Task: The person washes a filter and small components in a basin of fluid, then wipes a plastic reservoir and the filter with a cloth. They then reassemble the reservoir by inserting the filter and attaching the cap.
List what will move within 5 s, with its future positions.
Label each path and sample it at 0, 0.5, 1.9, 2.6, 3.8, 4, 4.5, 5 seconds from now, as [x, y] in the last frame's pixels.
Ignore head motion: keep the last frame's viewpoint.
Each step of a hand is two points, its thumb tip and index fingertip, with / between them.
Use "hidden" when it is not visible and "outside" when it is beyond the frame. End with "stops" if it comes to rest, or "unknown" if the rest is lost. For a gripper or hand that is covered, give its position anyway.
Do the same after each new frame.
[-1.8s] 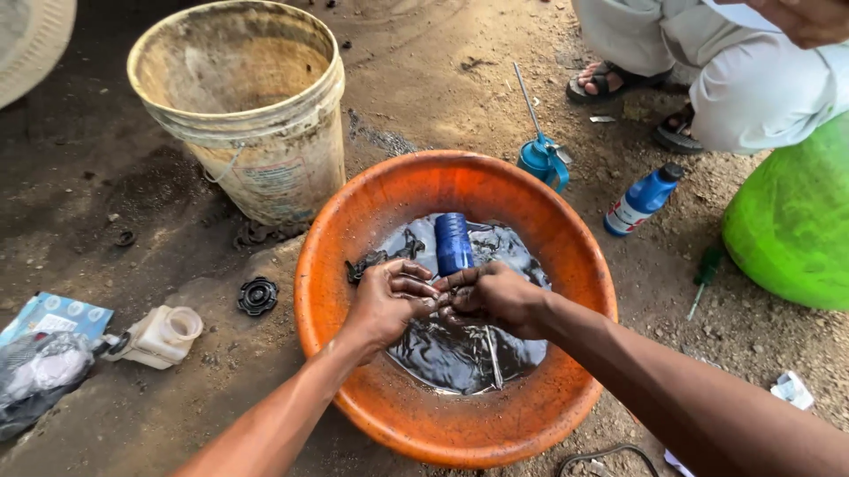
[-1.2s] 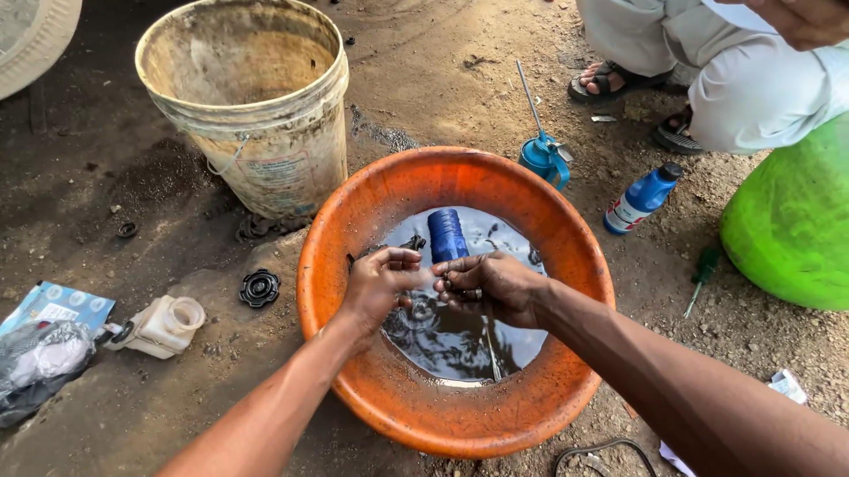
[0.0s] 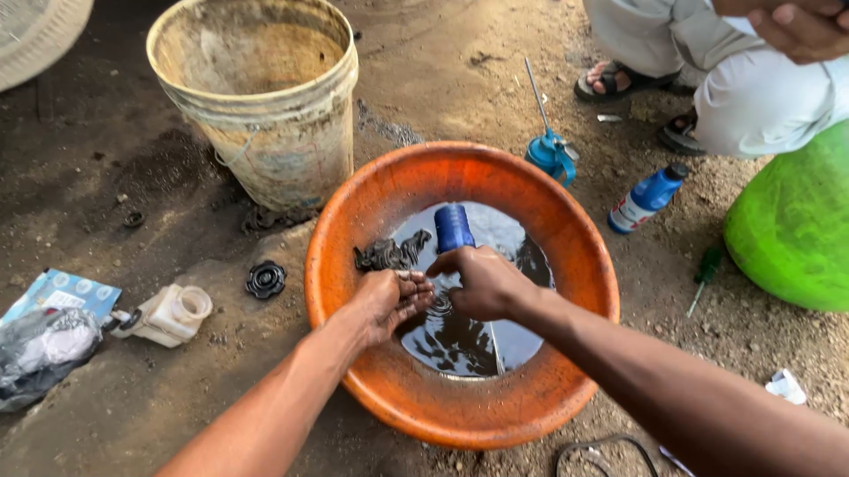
lavender cloth: [674, 461] [674, 461] [177, 405] outside outside outside outside outside
left hand: [407, 281]/[426, 282] [412, 281]/[424, 279] [226, 246]/[280, 260] outside outside/[65, 374] outside outside outside/[40, 366]
right hand: [463, 276]/[431, 256] [489, 315]/[481, 299] [266, 243]/[275, 213] [105, 311]/[110, 297] outside outside outside outside

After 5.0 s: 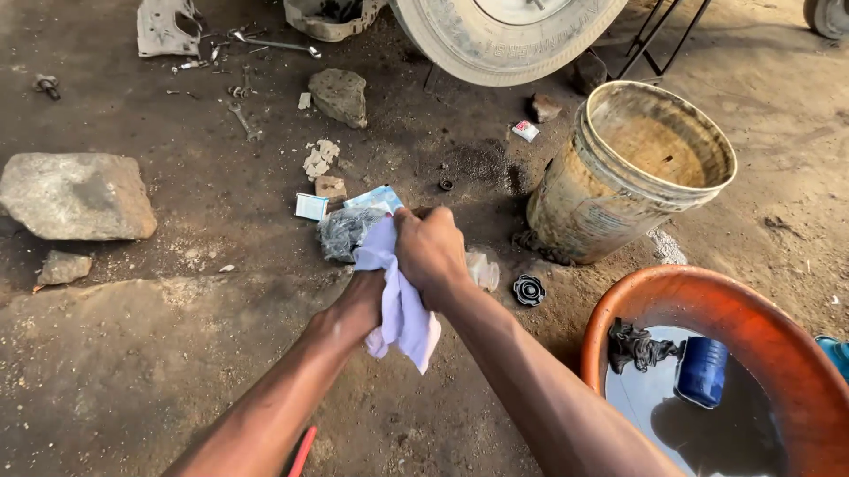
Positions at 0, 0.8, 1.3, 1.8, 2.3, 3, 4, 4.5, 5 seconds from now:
lavender cloth: [395, 294] [422, 260] [330, 242] [302, 276] [329, 286] [368, 263] [310, 255] [310, 234] [373, 225]
white plastic reservoir: [482, 270] [482, 270] [482, 270] [482, 270] [458, 225] [394, 216] [433, 216] [419, 213] [311, 167]
left hand: [384, 236]/[409, 230] [370, 217]/[391, 189] [337, 219]/[368, 198] [277, 229]/[307, 221] [331, 239]/[354, 245] [356, 201]/[378, 207] [295, 223]/[320, 228] [300, 207]/[321, 219] [352, 175]/[378, 196]
right hand: [398, 210]/[414, 224] [348, 223]/[374, 183] [345, 234]/[360, 215] [467, 253]/[479, 228] [469, 241]/[485, 227] [404, 258]/[421, 236] [467, 242]/[486, 236] [425, 227]/[450, 233] [394, 240]/[401, 210]

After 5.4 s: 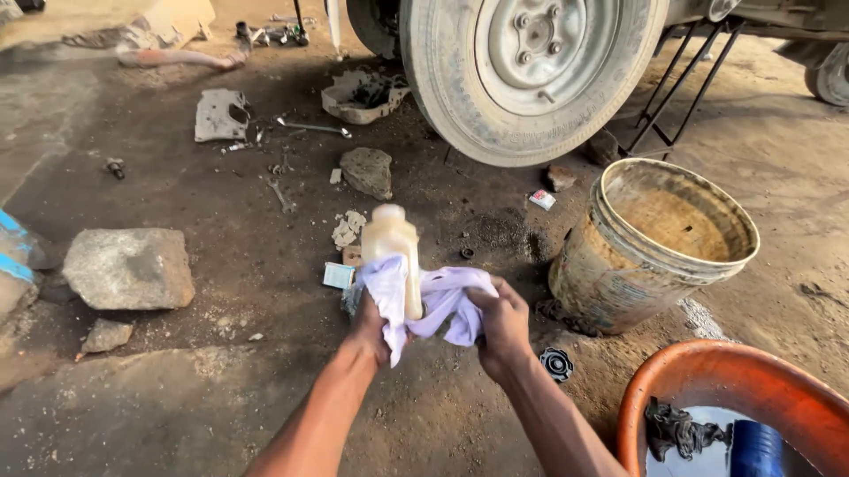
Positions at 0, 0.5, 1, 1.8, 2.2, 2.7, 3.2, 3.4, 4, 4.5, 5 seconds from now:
lavender cloth: [427, 299] [409, 312] [402, 321] [421, 334] [421, 300] [414, 320] [422, 323] [433, 320] [423, 321] [427, 318] [421, 336]
white plastic reservoir: [391, 249] [402, 252] [378, 257] [403, 265] [395, 250] [383, 280] [415, 277] [420, 283] [405, 281] stops
left hand: [392, 259]/[415, 277] [402, 266]/[437, 284] [395, 275]/[430, 288] [410, 294]/[433, 301] [411, 279]/[435, 277] [349, 260]/[402, 261] [398, 248]/[425, 254] [401, 252]/[427, 258] [378, 256]/[413, 261] [374, 266]/[414, 267] [379, 266]/[418, 268]
right hand: [471, 290]/[468, 280] [405, 284]/[419, 271] [414, 342]/[417, 325] [434, 274]/[444, 277] [427, 302]/[441, 286] [418, 331]/[426, 315] [425, 311]/[440, 304] [434, 297]/[451, 296] [425, 291]/[435, 288] [425, 315]/[434, 298] [420, 324]/[412, 311]

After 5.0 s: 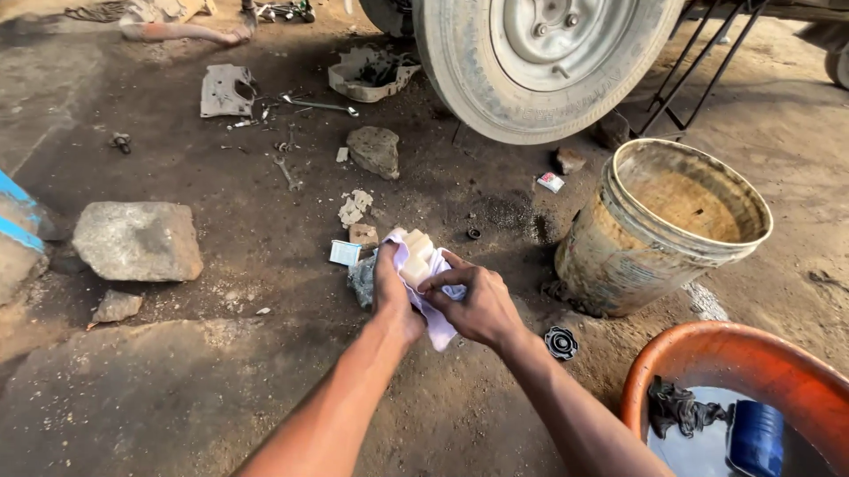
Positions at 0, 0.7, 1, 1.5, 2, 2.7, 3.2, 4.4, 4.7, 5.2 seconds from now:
lavender cloth: [432, 313] [415, 278] [441, 314] [433, 331] [410, 334] [423, 329] [388, 304] [427, 306] [456, 288] [424, 319]
white plastic reservoir: [417, 260] [415, 257] [417, 266] [405, 278] [403, 280] [418, 286] [415, 331] [445, 350] [432, 327] [447, 357]
left hand: [392, 243]/[431, 246] [382, 239]/[414, 238] [391, 249]/[426, 253] [381, 244]/[420, 252] [385, 241]/[403, 245] [392, 266]/[416, 281] [396, 275]/[381, 271] [410, 274]/[402, 291] [407, 267]/[415, 280] [408, 272]/[396, 286]
right hand: [433, 301]/[425, 288] [422, 290]/[433, 248] [424, 304]/[439, 262] [427, 310]/[435, 280] [427, 285]/[439, 277] [447, 286]/[456, 292] [401, 286]/[400, 268] [429, 300]/[430, 272] [438, 284]/[423, 288] [436, 294]/[422, 294]

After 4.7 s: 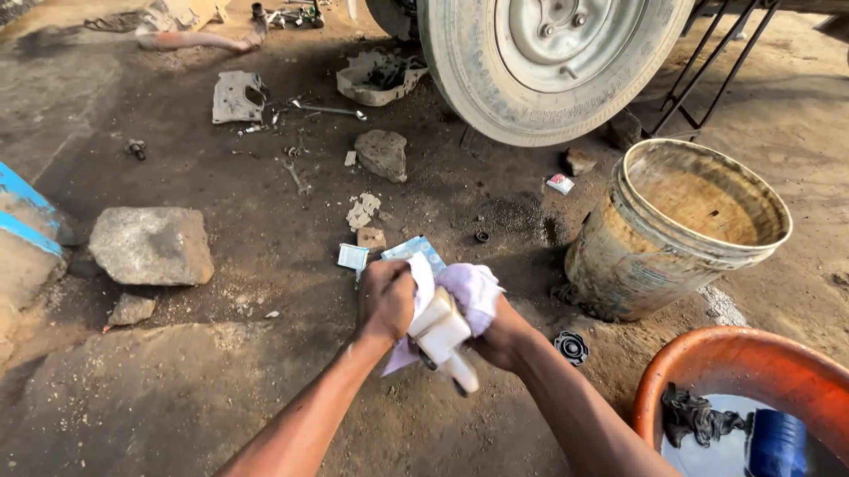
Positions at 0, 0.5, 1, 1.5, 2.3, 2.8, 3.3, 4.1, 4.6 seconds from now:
lavender cloth: [464, 291] [432, 322] [475, 268] [461, 278] [457, 295] [437, 295] [460, 286] [489, 262] [433, 284]
white plastic reservoir: [440, 331] [456, 362] [469, 320] [477, 330] [480, 344] [469, 331] [448, 319] [399, 283] [387, 245]
left hand: [414, 270]/[422, 284] [415, 275]/[404, 289] [466, 278]/[445, 276] [444, 286]/[432, 281] [447, 264]/[447, 282] [414, 249]/[445, 269] [444, 251]/[445, 272] [373, 240]/[396, 246] [409, 228]/[428, 237]
right hand: [446, 287]/[431, 291] [444, 297]/[430, 298] [491, 261]/[464, 261] [470, 259]/[452, 258] [474, 264]/[458, 258] [440, 271]/[449, 249] [448, 265]/[423, 277] [512, 237]/[486, 234] [444, 268]/[447, 246]

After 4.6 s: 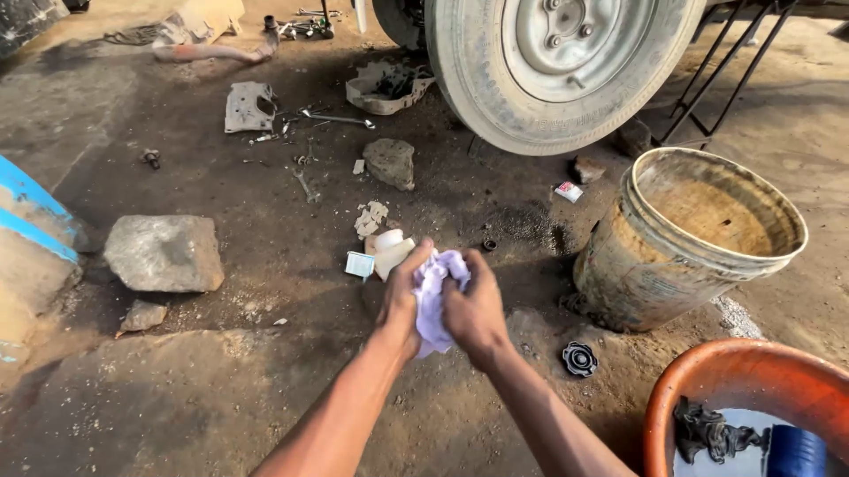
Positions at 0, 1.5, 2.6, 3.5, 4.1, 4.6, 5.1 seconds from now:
lavender cloth: [438, 294] [411, 326] [475, 299] [500, 286] [423, 300] [450, 304] [446, 295]
white plastic reservoir: [391, 254] [409, 269] [411, 302] [380, 312] [384, 303] [399, 297] [388, 307]
left hand: [413, 238]/[433, 247] [392, 227]/[416, 245] [404, 262]/[438, 266] [355, 270]/[415, 273] [355, 256]/[398, 257] [369, 253]/[412, 259] [360, 271]/[418, 264]
right hand: [448, 277]/[452, 256] [409, 332]/[418, 319] [486, 265]/[465, 283] [517, 245]/[487, 261] [423, 315]/[433, 281] [438, 297]/[437, 297] [450, 264]/[454, 281]

